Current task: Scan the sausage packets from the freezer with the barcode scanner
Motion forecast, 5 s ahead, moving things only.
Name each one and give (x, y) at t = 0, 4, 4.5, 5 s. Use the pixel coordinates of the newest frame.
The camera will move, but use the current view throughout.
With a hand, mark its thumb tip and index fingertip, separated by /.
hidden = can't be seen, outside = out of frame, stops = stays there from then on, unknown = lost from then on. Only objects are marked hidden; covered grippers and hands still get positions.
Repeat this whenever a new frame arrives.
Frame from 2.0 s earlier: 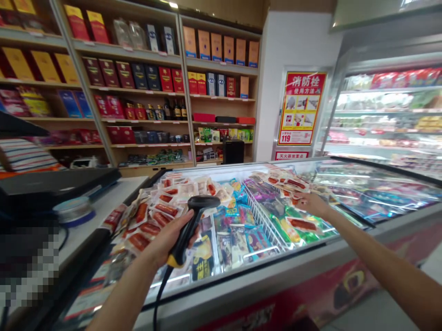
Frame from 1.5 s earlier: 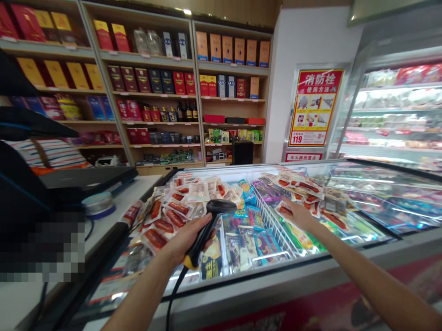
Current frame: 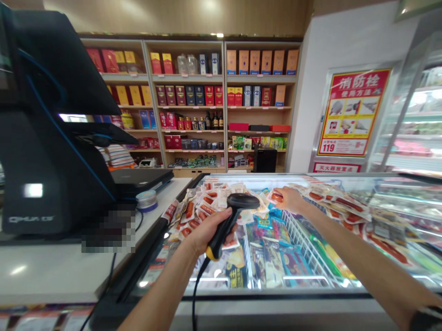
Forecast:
black and yellow barcode scanner: (229, 221) (204, 227) stops
red sausage packet: (278, 196) hidden hidden (260, 198)
left hand: (232, 210)/(236, 221) (200, 223)/(212, 230) (205, 220)/(217, 226) (209, 213)/(220, 225)

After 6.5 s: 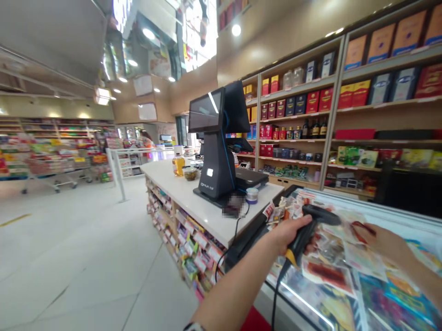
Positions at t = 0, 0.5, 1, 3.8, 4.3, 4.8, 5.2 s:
black and yellow barcode scanner: (307, 230) (327, 239) (343, 243) (352, 245) (326, 236) (340, 238) (347, 237)
red sausage packet: (363, 230) (374, 233) stops
left hand: (307, 216)/(319, 234) (326, 227)/(336, 244) (351, 229)/(359, 247) (358, 231)/(367, 251) (318, 217)/(339, 238) (335, 218)/(359, 238) (347, 217)/(367, 237)

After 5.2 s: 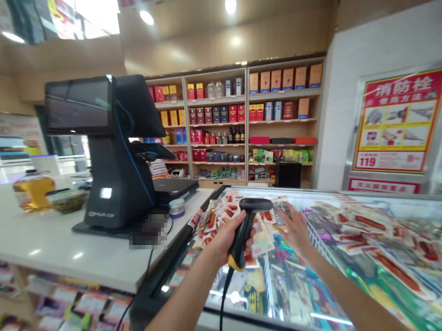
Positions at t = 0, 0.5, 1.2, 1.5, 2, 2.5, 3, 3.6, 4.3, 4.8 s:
black and yellow barcode scanner: (245, 228) (235, 230) (219, 236) (236, 235) (259, 233) (253, 234) (249, 235) (255, 237) (234, 229) (217, 233)
clear packet of dark meat: (281, 211) (290, 220) (279, 220) (279, 220) hidden hidden hidden hidden hidden hidden
yellowish clear snack packet: hidden (275, 288) (247, 249) (252, 244) (267, 240) stops
red sausage packet: hidden hidden hidden hidden (346, 235) (334, 232) (311, 234) (305, 221) (294, 218) (257, 230)
left hand: (244, 212)/(257, 223) (237, 218)/(245, 228) (219, 222)/(228, 235) (238, 220)/(246, 237) (263, 220)/(269, 233) (256, 220)/(260, 234) (252, 221)/(256, 234) (257, 223)/(264, 237) (239, 216)/(243, 229) (223, 223)/(226, 235)
right hand: (280, 225)/(279, 214) (281, 232)/(284, 218) (252, 248)/(256, 227) (255, 240)/(257, 224) (358, 233)/(350, 231) (340, 229)/(348, 233) (318, 238)/(314, 235) (309, 229)/(308, 218) (298, 227)/(295, 215) (270, 232)/(271, 225)

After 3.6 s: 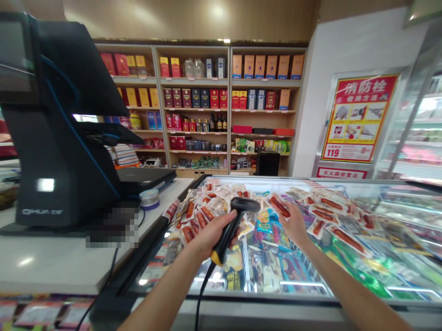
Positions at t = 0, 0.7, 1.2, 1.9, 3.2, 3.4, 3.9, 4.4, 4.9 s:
black and yellow barcode scanner: (231, 225) (211, 218) (192, 224) (236, 219) (229, 215) (210, 216) (196, 223) (234, 220) (235, 222)
red sausage packet: (279, 206) (269, 204) (234, 217) hidden (236, 220) stops
red sausage packet: (318, 227) (318, 227) (318, 227) (294, 213) (282, 208) (273, 212) (246, 216) (250, 219) (250, 219)
red sausage packet: (323, 214) (323, 214) (323, 214) (323, 214) (323, 214) (323, 214) (323, 214) (313, 218) (305, 221)
left hand: (234, 211)/(241, 224) (216, 205)/(220, 217) (199, 213)/(202, 225) (240, 208)/(244, 222) (232, 206)/(236, 219) (214, 204)/(218, 219) (201, 210)/(206, 223) (239, 206)/(241, 221) (239, 211)/(242, 223)
right hand: (282, 213)/(282, 203) (273, 212)/(271, 201) (247, 218)/(249, 212) (296, 218)/(296, 205) (283, 213)/(281, 202) (275, 214)/(274, 207) (252, 217)/(251, 209) unknown

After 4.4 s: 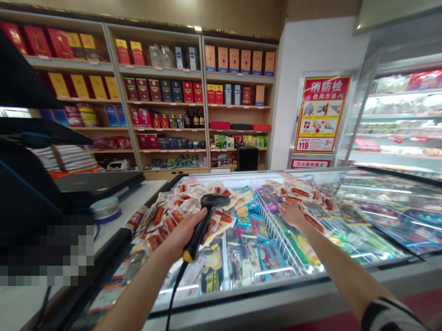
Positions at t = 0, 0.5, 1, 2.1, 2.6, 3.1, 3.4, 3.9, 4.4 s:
black and yellow barcode scanner: (201, 223) (203, 225) (193, 231) (199, 224) (161, 229) (154, 241) (184, 232) (202, 230) (199, 226)
red sausage packet: (283, 211) (276, 213) (256, 202) (254, 201) (233, 203) (248, 223) stops
long red sausage packet: (314, 222) (314, 222) (314, 222) (314, 222) (314, 222) (314, 222) (308, 220) (281, 213) (251, 195)
left hand: (206, 209)/(210, 224) (207, 213)/(211, 226) (199, 218)/(203, 232) (204, 212)/(208, 226) (168, 213)/(173, 229) (162, 227)/(165, 242) (192, 219)/(195, 232) (209, 214)/(212, 230) (204, 211)/(209, 225)

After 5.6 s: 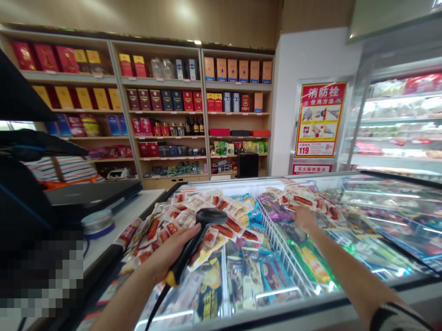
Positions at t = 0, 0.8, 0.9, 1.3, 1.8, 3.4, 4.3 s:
black and yellow barcode scanner: (193, 242) (204, 242) (204, 245) (205, 246) (190, 237) (195, 234) (201, 252)
red sausage packet: (294, 209) (288, 223) (282, 225) (265, 215) (255, 214) (226, 219) hidden
left hand: (202, 226)/(202, 243) (211, 227)/(213, 241) (210, 228)/(212, 243) (211, 229)/(218, 245) (196, 222)/(202, 235) (201, 216)/(204, 231) (206, 233)/(212, 250)
right hand: (294, 212)/(292, 208) (286, 224)/(291, 226) (282, 225)/(283, 220) (271, 217)/(265, 206) (258, 215)/(254, 206) unknown

